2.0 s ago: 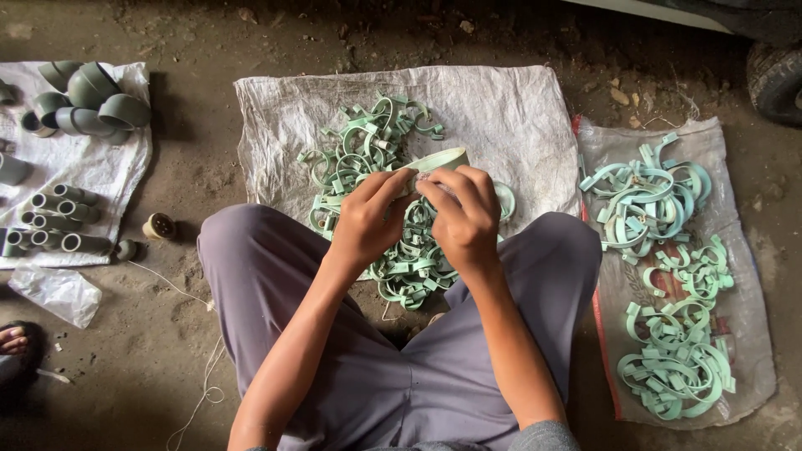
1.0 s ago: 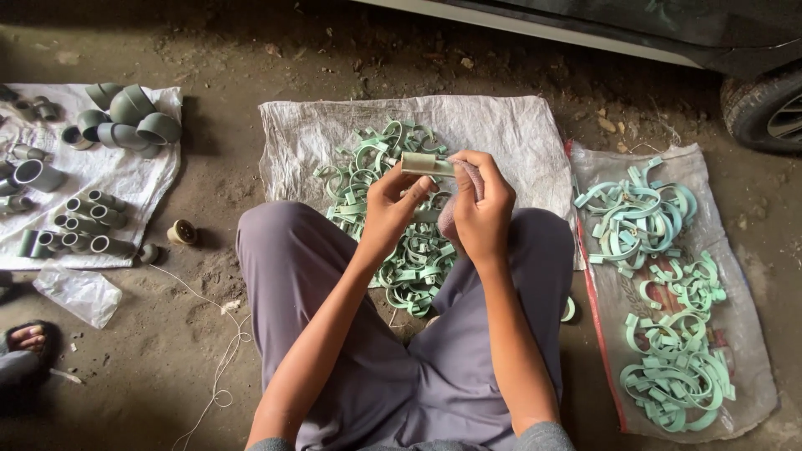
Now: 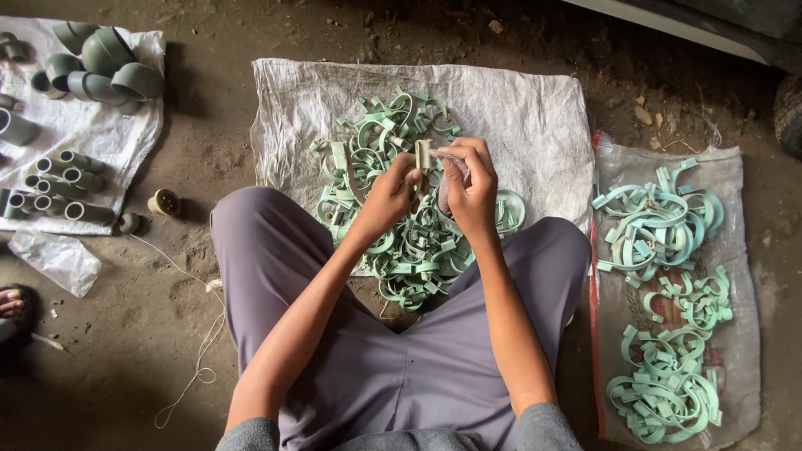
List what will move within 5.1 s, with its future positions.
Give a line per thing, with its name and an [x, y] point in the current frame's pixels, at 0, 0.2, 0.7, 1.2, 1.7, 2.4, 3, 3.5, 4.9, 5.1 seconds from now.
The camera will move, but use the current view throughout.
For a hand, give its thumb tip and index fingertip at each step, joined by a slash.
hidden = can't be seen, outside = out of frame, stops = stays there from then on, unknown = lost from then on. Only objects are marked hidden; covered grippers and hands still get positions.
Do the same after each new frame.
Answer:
large pale green U-shaped pipe clamp: [376, 185] [376, 186] [371, 189] [361, 186] [356, 186] [398, 188] [396, 203] [406, 198] [444, 157] [448, 153]
small pinkish-brown cloth: [449, 175] [446, 170] [436, 176] [424, 164] [413, 177] [430, 175] [446, 193] [450, 176] [449, 170] [459, 162]
left hand: [418, 171]/[426, 170] [423, 177]/[428, 173] [414, 179]/[416, 174] [403, 183]/[402, 173] [401, 178]/[400, 168] [392, 178]/[418, 176] [393, 185]/[414, 199] [405, 184]/[422, 195] [439, 178]/[446, 182] [443, 179]/[444, 160]
right hand: [446, 155]/[442, 152] [442, 152]/[440, 149] [424, 168]/[423, 163] [416, 155]/[415, 149] [402, 171]/[401, 165] [431, 153]/[425, 161] [430, 169]/[431, 175] [448, 158]/[440, 173] [468, 117]/[466, 113] [488, 115]/[490, 108]

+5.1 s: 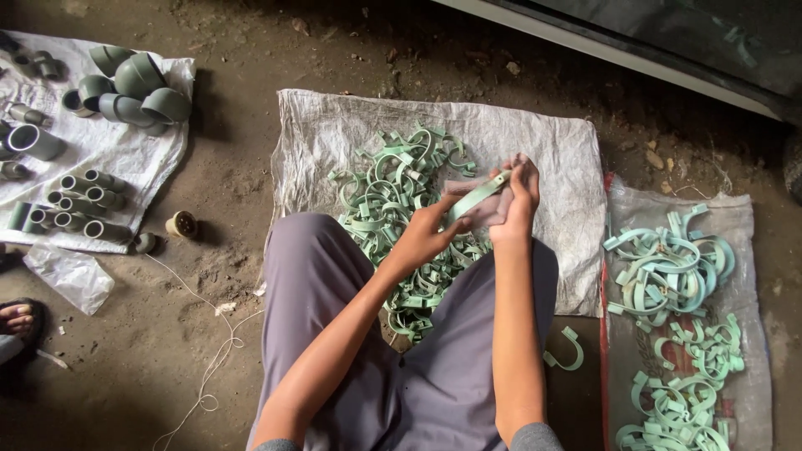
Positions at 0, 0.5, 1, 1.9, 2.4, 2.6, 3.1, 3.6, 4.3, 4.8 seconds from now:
large pale green U-shaped pipe clamp: [474, 198] [455, 168] [438, 155] [425, 211] [377, 196] [382, 207] [405, 220] [426, 222] [500, 180] [519, 187]
small pinkish-brown cloth: [482, 205] [470, 215] [510, 204] [481, 216] [489, 221] [478, 224] [432, 246] [421, 272] [473, 231] [496, 226]
left hand: [470, 225]/[471, 206] [450, 180]/[450, 166] [425, 172]/[423, 158] [410, 204]/[417, 189] [363, 187]/[385, 184] [365, 191]/[396, 190] [392, 193]/[438, 203] [405, 196]/[436, 218] [456, 233]/[454, 191] [479, 259]/[478, 226]
right hand: [515, 163]/[515, 155] [503, 181]/[498, 180] [541, 183]/[537, 176] [492, 206]/[506, 193] [510, 213]/[522, 201] [491, 214]/[497, 204] [434, 247]/[428, 237] [417, 274]/[404, 265] [470, 224]/[471, 213] [486, 224]/[490, 212]

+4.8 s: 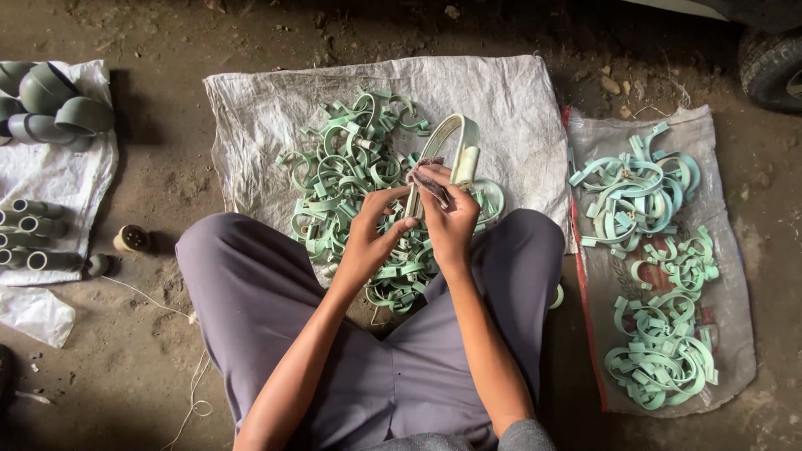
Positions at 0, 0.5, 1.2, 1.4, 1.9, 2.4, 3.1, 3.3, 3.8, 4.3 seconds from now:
large pale green U-shaped pipe clamp: [445, 138] [418, 148] [400, 141] [400, 142] [370, 144] [383, 170] [483, 221] [495, 223] [418, 206] [425, 202]
small pinkish-brown cloth: [430, 184] [417, 181] [399, 181] [401, 186] [441, 191] [431, 221] [462, 242] [465, 246] [408, 257] [403, 261]
left hand: [418, 221]/[411, 187] [404, 206]/[404, 181] [390, 196]/[388, 178] [389, 197]/[391, 183] [369, 198]/[371, 181] [393, 232]/[383, 208] [428, 303]/[425, 259] [443, 326]/[438, 264] [383, 239]/[388, 217] [396, 241]/[399, 216]
right hand: [420, 184]/[421, 171] [418, 188]/[403, 176] [402, 182]/[383, 176] [402, 186]/[385, 178] [481, 167]/[471, 160] [433, 191]/[435, 181] [483, 199]/[474, 195] [470, 204]/[466, 204] [411, 214]/[420, 240] [415, 217]/[410, 209]

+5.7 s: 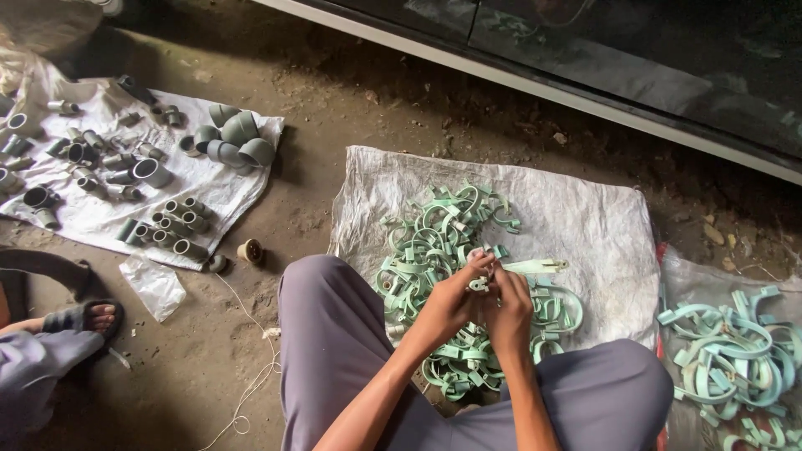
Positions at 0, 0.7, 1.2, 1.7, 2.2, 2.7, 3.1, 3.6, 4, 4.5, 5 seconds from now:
large pale green U-shaped pipe clamp: [516, 268] [505, 266] [503, 266] [503, 255] [509, 263] [506, 256] [507, 266] [502, 265] [506, 261] [508, 266] [519, 262]
small pinkish-brown cloth: [486, 291] [464, 310] [463, 309] [483, 274] [499, 264] [486, 276] [469, 312] [493, 293] [497, 287] [469, 312] [505, 286]
left hand: [479, 293]/[494, 278] [469, 274]/[478, 270] [469, 276]/[486, 261] [468, 275]/[477, 264] [465, 272]/[481, 269] [472, 268]/[476, 271] [476, 270]/[483, 271] [479, 270]/[483, 270] [470, 274]/[489, 264] [468, 279]/[496, 266] [481, 280]/[500, 272]
right hand: [491, 286]/[492, 262] [478, 282]/[467, 272] [468, 293]/[465, 288] [489, 276]/[497, 253] [495, 271]/[505, 255] [502, 276]/[499, 256] [482, 286]/[477, 274] [517, 285]/[512, 263] [513, 282]/[505, 262] [484, 290]/[478, 270] [519, 281]/[510, 263]

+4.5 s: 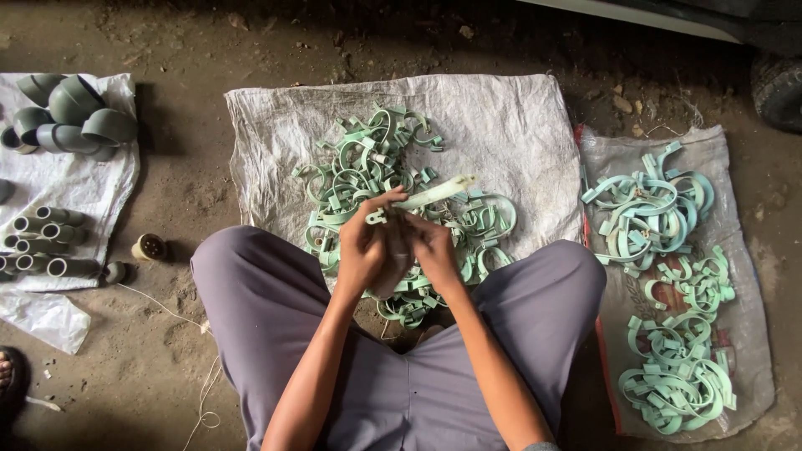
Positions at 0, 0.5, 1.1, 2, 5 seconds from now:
large pale green U-shaped pipe clamp: [419, 199] [429, 192] [439, 206] [449, 214] [436, 44]
small pinkish-brown cloth: [393, 257] [423, 220] [406, 257] [418, 261] [464, 87]
left hand: [378, 227]/[401, 206] [392, 224]/[408, 212] [400, 229]/[414, 217] [402, 251]/[420, 234] [229, 381]/[215, 362]
right hand: [403, 230]/[392, 211] [436, 211]/[422, 194] [419, 221]/[410, 215] [428, 218]/[414, 204] [448, 50]/[440, 37]

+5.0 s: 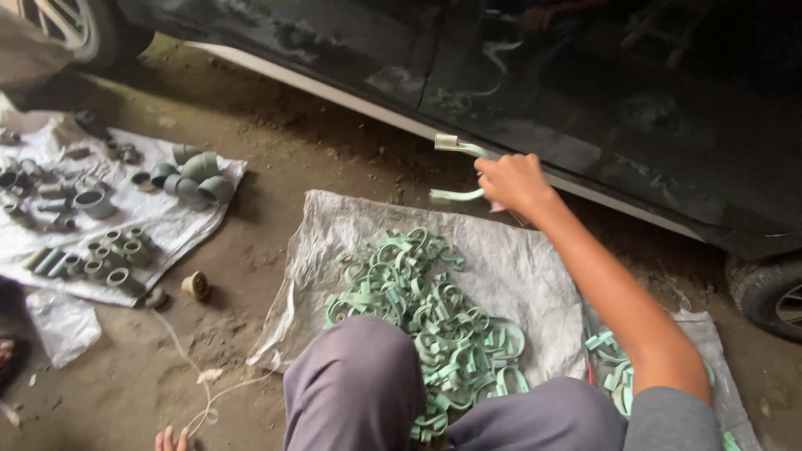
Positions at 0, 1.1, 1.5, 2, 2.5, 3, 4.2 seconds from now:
large pale green U-shaped pipe clamp: [481, 173] [465, 211] [478, 217] [482, 222] [466, 219] [441, 220] [457, 223]
small pinkish-brown cloth: [496, 203] [456, 250] [471, 255] [475, 259] [456, 256] [452, 235] [439, 254]
left hand: [200, 441]/[205, 405] [452, 205]/[446, 181] [461, 215]/[457, 189] [466, 220]/[463, 194] [449, 206]/[463, 210] [409, 198]/[422, 197] [408, 202]/[427, 187]
right hand: [489, 177]/[484, 171] [475, 232]/[466, 226] [483, 242]/[471, 231] [488, 238]/[478, 231] [464, 233]/[454, 225] [466, 226]/[463, 204] [449, 249]/[441, 238]

